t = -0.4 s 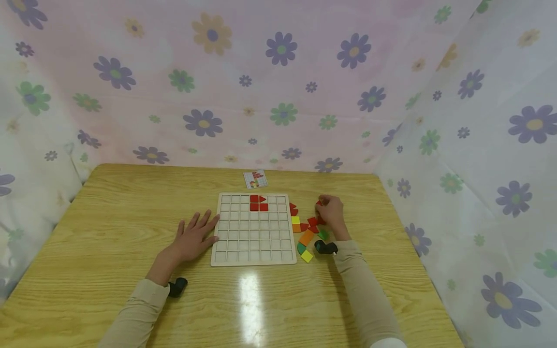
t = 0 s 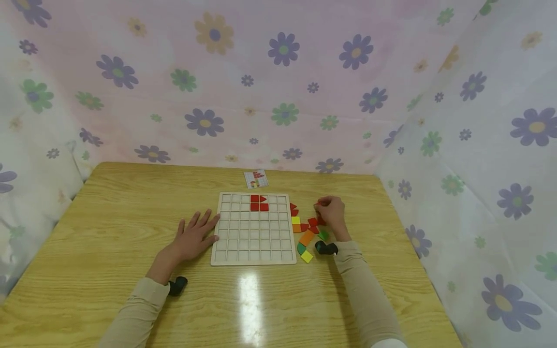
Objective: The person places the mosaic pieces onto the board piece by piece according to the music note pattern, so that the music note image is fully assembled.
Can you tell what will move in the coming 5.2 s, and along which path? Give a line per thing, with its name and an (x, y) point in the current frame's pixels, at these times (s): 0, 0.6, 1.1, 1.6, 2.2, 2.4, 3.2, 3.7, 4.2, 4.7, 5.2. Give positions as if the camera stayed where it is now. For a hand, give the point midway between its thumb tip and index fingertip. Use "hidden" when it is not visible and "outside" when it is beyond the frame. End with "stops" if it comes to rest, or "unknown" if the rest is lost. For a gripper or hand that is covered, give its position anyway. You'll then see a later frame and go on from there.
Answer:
red triangle tile: (317, 205) (315, 205) (313, 206) (301, 208) (288, 209) (281, 209) (274, 206) stops
right hand: (322, 204) (320, 205) (318, 206) (307, 208) (293, 209) (287, 210) (277, 207) (276, 207) (276, 207) (276, 206) (288, 201)

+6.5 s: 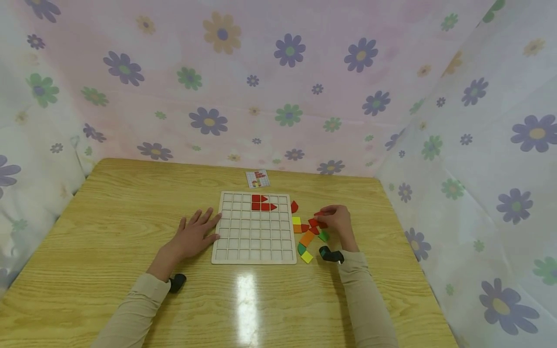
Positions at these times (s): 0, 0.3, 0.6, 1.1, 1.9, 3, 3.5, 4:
red square tile: (319, 215) (319, 214) (319, 213) (315, 211) (283, 216) (262, 216) (259, 215) (256, 214)
right hand: (324, 215) (324, 216) (324, 215) (320, 211) (290, 219) (269, 216) (265, 214) (263, 213)

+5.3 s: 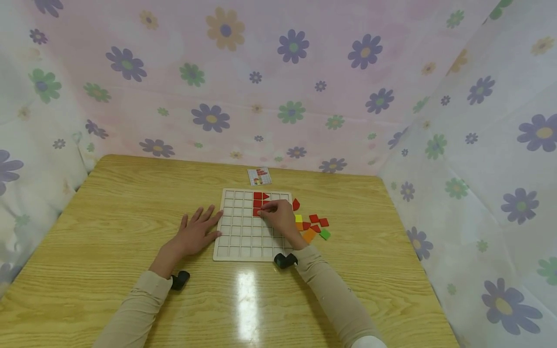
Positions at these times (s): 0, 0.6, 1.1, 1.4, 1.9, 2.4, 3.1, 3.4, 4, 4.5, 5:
red square tile: (324, 222) (324, 222) (324, 222) (324, 222) (324, 222) (323, 222) (323, 221) (321, 220) (321, 218) (314, 215) (292, 222)
right hand: (264, 212) (264, 212) (265, 213) (265, 213) (275, 216) (312, 213) (328, 220) (327, 220) (327, 219) (321, 216) (301, 222)

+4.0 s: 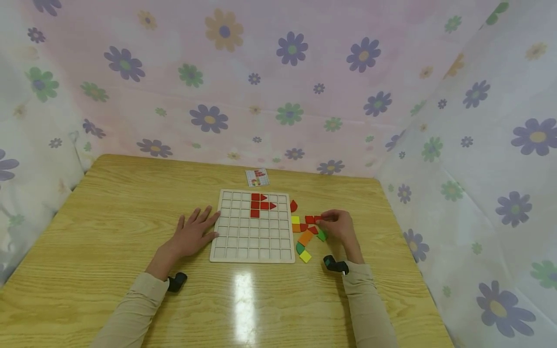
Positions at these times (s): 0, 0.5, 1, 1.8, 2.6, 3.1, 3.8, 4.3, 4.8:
red square tile: (319, 219) (311, 216) (290, 223) (272, 225) (269, 217) (265, 213) stops
right hand: (325, 220) (318, 218) (299, 224) (278, 224) (274, 216) stops

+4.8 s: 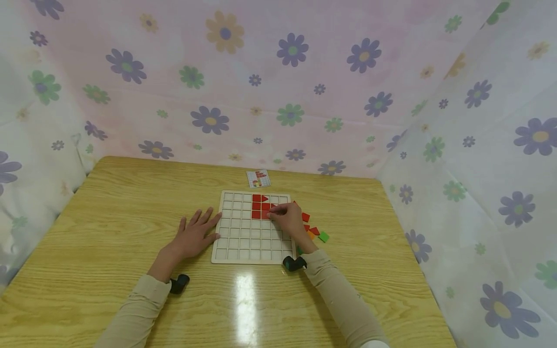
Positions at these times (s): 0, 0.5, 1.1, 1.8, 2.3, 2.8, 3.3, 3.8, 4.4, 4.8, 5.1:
red square tile: (305, 217) (305, 217) (305, 217) (305, 217) (305, 218) (305, 218) (305, 219) (297, 217) (283, 219) (279, 219) (277, 217)
right hand: (273, 214) (273, 214) (276, 217) (308, 214) (308, 217) (310, 218) (309, 219) (303, 217) (290, 219) (286, 218) (284, 216)

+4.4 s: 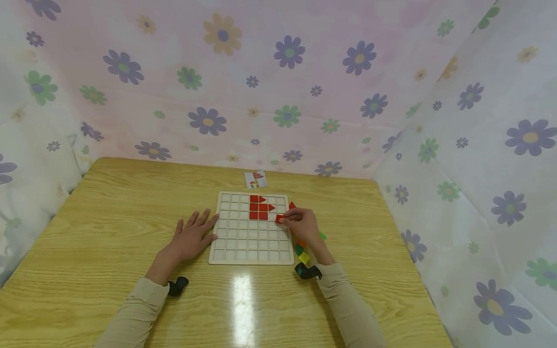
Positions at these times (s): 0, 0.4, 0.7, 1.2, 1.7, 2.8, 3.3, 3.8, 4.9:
right hand: (287, 220) (283, 219) (281, 217) (280, 216) (279, 215) (280, 216) (280, 215) (284, 217) (303, 210)

